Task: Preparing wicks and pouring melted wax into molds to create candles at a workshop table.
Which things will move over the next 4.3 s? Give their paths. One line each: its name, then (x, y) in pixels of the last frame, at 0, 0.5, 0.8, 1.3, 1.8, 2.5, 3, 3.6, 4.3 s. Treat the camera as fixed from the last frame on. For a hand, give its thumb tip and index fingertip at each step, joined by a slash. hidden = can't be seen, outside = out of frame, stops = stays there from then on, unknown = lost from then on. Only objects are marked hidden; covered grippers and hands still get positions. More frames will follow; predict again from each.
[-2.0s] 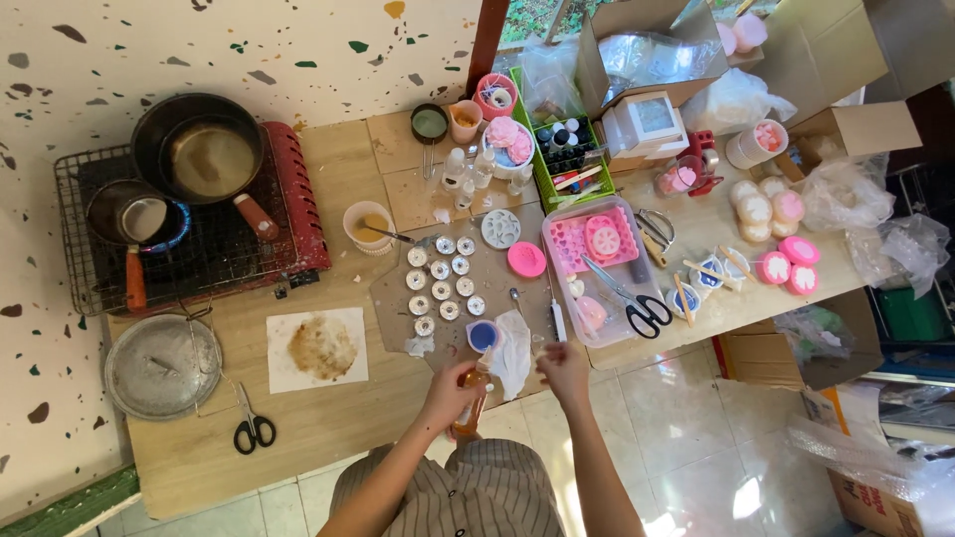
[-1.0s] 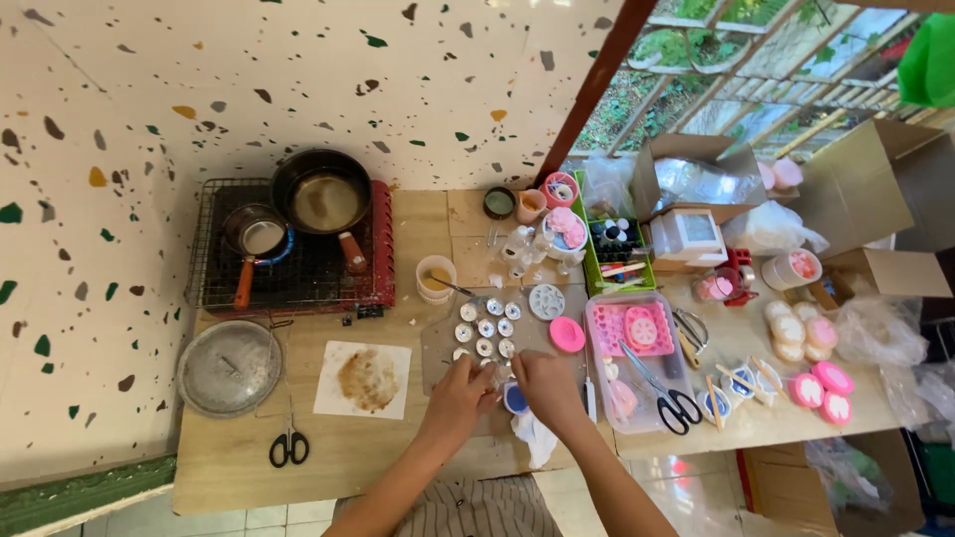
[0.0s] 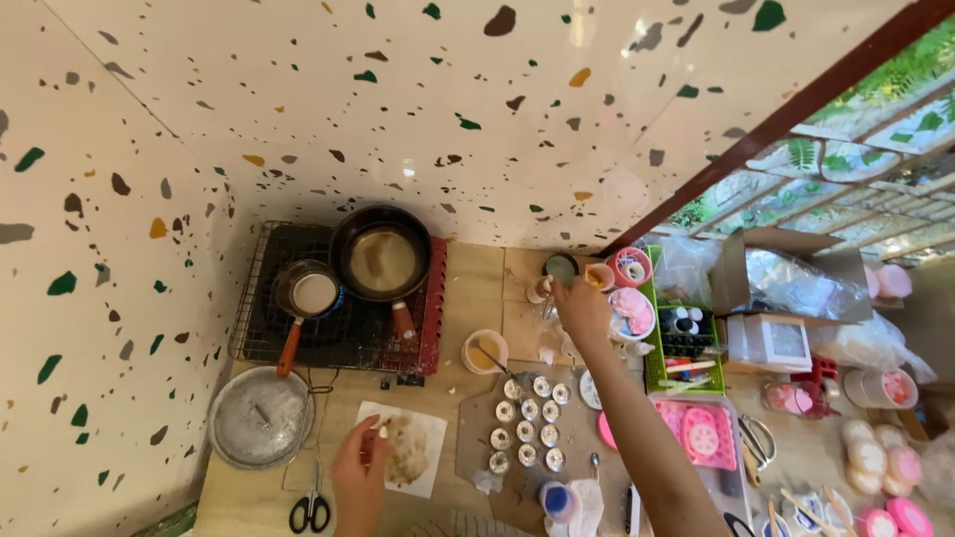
small saucepan with wooden handle: (309, 291) (309, 291) (309, 291) (309, 291) (311, 280) (314, 285) (260, 298) (240, 344) (542, 535)
large black saucepan: (380, 255) (380, 255) (380, 255) (380, 255) (380, 255) (383, 246) (362, 251) (313, 277) (298, 291)
left hand: (380, 439)/(378, 421) (319, 485)/(317, 467) (284, 499)/(282, 480) (274, 391)/(272, 387) (280, 354)/(294, 359) (299, 348)/(313, 347) (250, 380)/(268, 375) (228, 448)/(249, 432) outside
right hand: (556, 283)/(571, 292) (731, 424)/(735, 420) (656, 445)/(656, 437) (430, 354)/(439, 350) (435, 371)/(419, 376) (397, 319)/(419, 316) (382, 326)/(398, 325) (333, 360)/(356, 353) outside

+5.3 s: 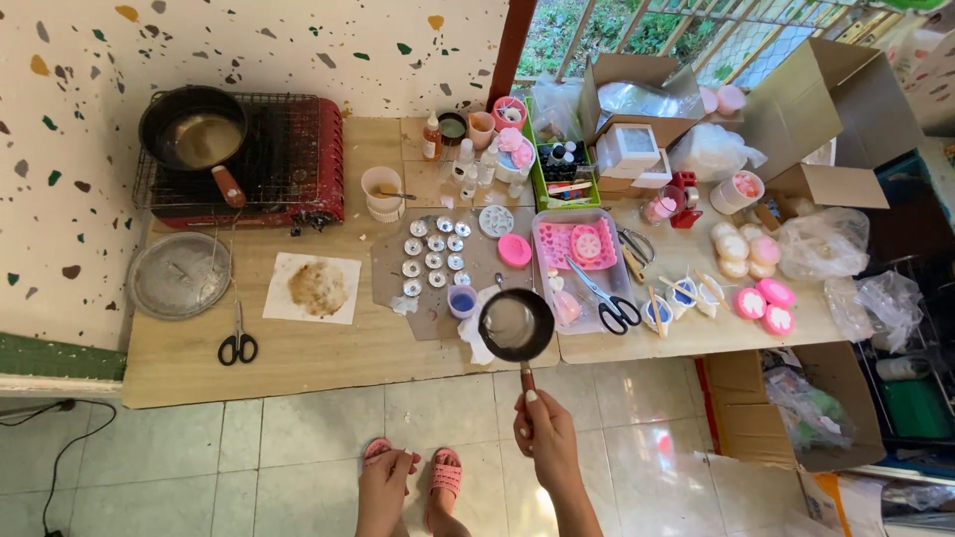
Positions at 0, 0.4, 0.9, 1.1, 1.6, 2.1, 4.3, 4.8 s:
small saucepan with wooden handle: (516, 325) (498, 343) (508, 298) (494, 312) (512, 284) (501, 280) (398, 261) (315, 268)
left hand: (406, 455)/(415, 463) (400, 479)/(398, 476) (406, 485)/(404, 480) (411, 459)/(406, 449) (473, 327)/(445, 301) (463, 318)/(443, 302) unknown
right hand: (528, 396)/(515, 413) (518, 402)/(505, 419) (522, 373)/(510, 388) (524, 374)/(512, 391) (536, 340)/(527, 338) (528, 334)/(523, 324) (444, 303)/(431, 317) (359, 334)/(364, 319)

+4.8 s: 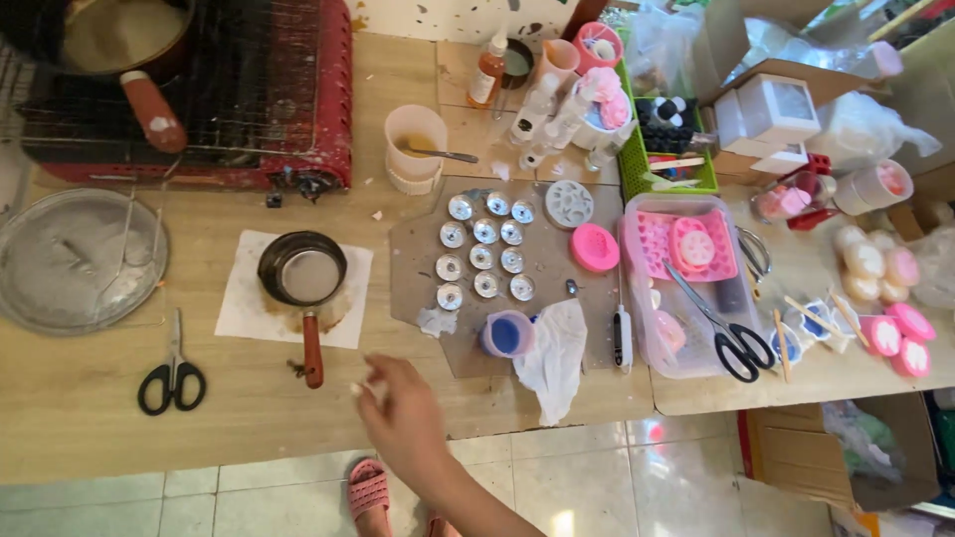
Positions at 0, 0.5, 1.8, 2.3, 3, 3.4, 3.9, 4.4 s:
small metal spoon: (571, 291) (571, 291) (513, 334) (511, 332) (509, 328) (510, 327) (512, 332) hidden
right hand: (375, 383)/(382, 358) (579, 364)/(587, 367) (522, 341)/(516, 329) (519, 348)/(516, 341) (522, 338)/(516, 333) (523, 334)/(514, 326) (526, 341)/(520, 335) (525, 347)/(517, 338)

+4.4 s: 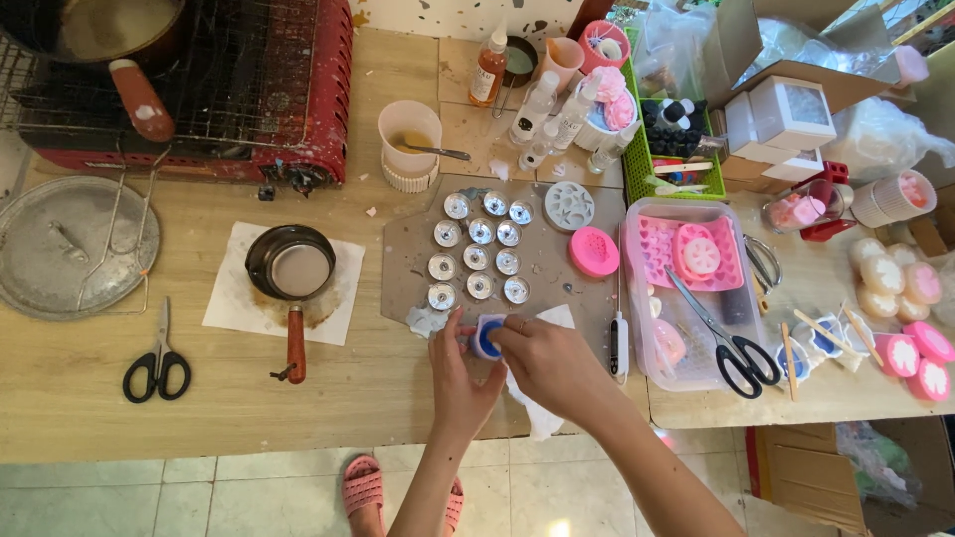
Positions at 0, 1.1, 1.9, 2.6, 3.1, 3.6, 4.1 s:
small metal spoon: hidden (495, 346) hidden hidden (510, 344) (533, 362) (527, 370)
left hand: (501, 366)/(459, 310) (499, 366)/(460, 318) (499, 365)/(462, 322) (498, 366)/(460, 321) (498, 367)/(465, 325) (504, 395)/(475, 350) (502, 394)/(471, 349)
right hand: (509, 362)/(501, 351) (507, 366)/(501, 356) (504, 369)/(498, 359) (512, 356)/(501, 343) (530, 363)/(519, 349) (574, 407)/(557, 385) (587, 386)/(567, 375)

